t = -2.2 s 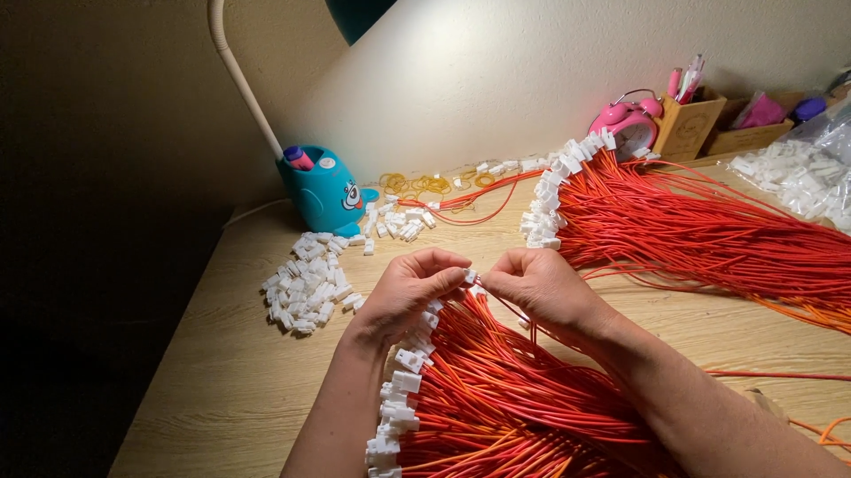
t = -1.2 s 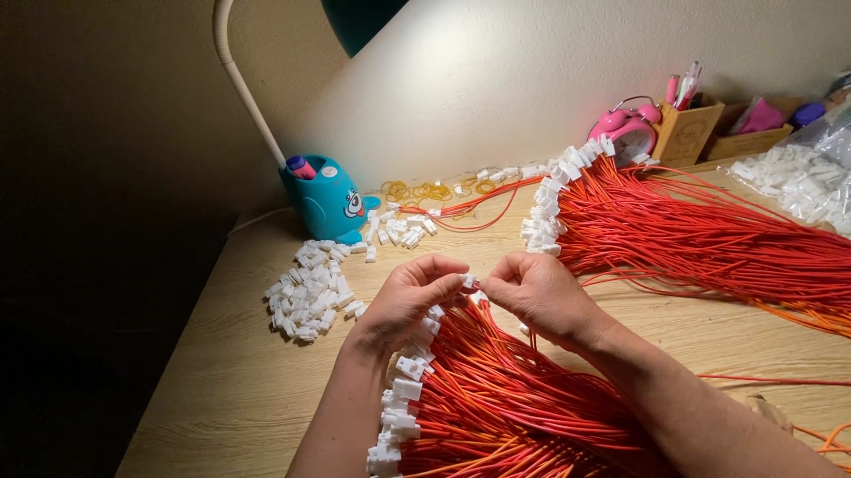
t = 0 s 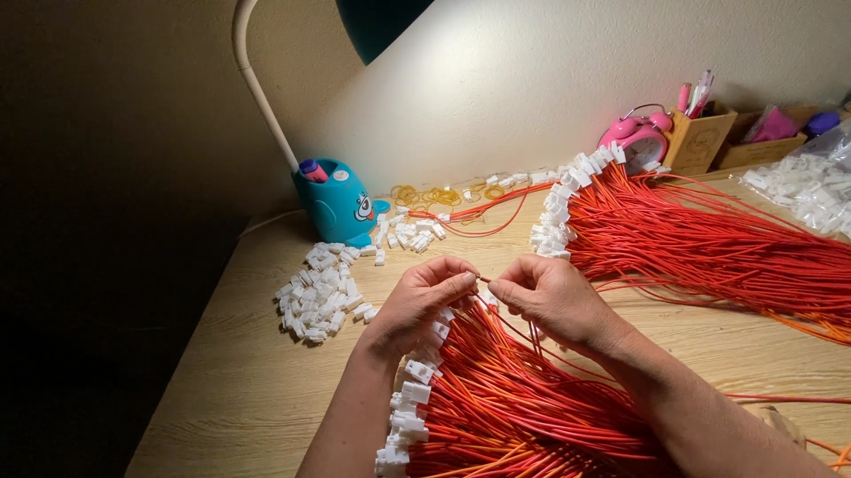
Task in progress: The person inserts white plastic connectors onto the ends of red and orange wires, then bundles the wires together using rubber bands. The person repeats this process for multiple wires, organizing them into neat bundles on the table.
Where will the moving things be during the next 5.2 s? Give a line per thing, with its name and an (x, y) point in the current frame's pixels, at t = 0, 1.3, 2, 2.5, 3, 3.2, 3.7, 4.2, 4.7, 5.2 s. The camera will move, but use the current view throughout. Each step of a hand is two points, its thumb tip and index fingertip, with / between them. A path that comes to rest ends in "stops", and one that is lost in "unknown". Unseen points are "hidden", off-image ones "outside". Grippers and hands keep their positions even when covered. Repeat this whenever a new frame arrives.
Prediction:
left hand: (471, 276)/(474, 271) (472, 276)/(476, 268) (472, 286)/(480, 270) (483, 287)/(488, 270) stops

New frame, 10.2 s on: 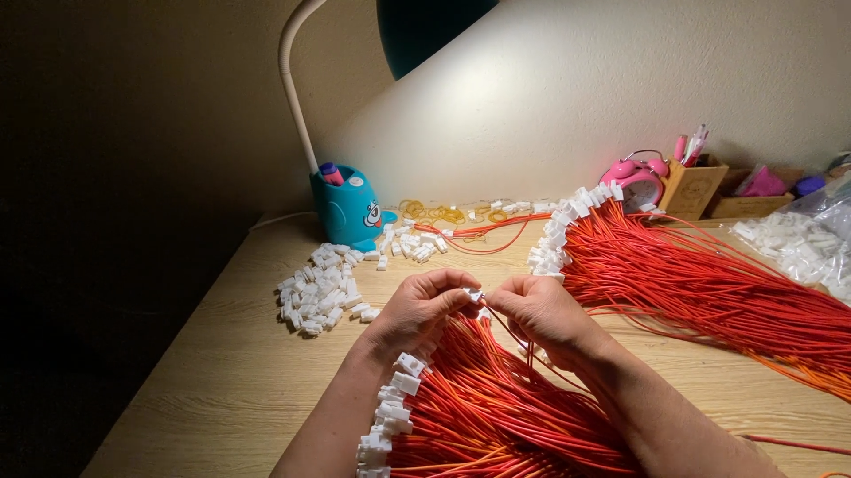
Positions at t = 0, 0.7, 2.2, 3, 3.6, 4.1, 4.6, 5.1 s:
loose red wires with white connectors: hidden hidden hidden (550, 340) (547, 317) (560, 317) (551, 331) (562, 337)
left hand: (468, 294)/(475, 281) (466, 292)/(473, 280) (440, 262)/(460, 275) (471, 327)/(485, 306) (454, 347)/(470, 339) (550, 334)/(543, 271) (532, 340)/(541, 331) (547, 345)/(547, 338)
right hand: (482, 301)/(494, 306) (478, 305)/(489, 310) (492, 299)/(496, 296) (584, 350)/(557, 324) (555, 313)/(568, 313) (574, 317)/(583, 321) (576, 289)/(583, 279) (590, 269)/(589, 269)

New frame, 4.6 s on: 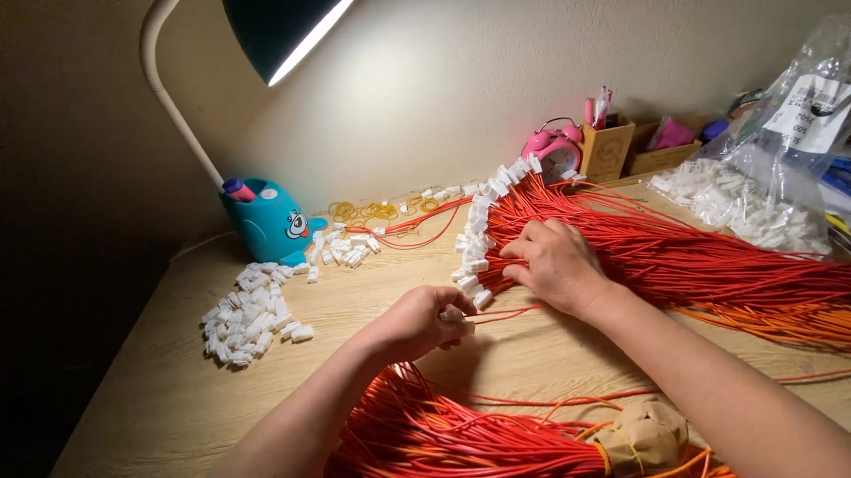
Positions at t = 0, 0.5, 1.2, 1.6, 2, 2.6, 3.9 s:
left hand: (465, 331)/(474, 319) (483, 331)/(484, 323) (484, 341)/(487, 327) stops
right hand: (506, 270)/(511, 258) (516, 248)/(516, 247) (518, 247)/(520, 247) (496, 275)/(500, 258) (507, 251)/(512, 246) stops

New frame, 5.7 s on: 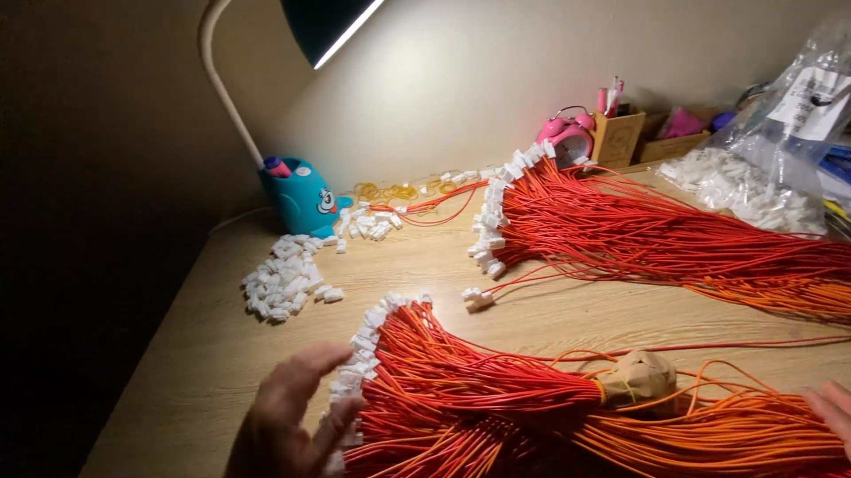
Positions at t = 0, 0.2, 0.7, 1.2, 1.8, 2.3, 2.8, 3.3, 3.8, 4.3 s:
paper-wrapped bundle of red and orange wires: (512, 396) (512, 396) (512, 396) (512, 396) (512, 396) (521, 371) (510, 379) stops
left hand: (361, 399)/(354, 352) outside/(428, 448) outside/(437, 419) outside/(416, 389) (499, 411)/(490, 330) (499, 387)/(479, 350) (470, 477)/(471, 331) (443, 439)/(467, 350) outside outside/(483, 470)

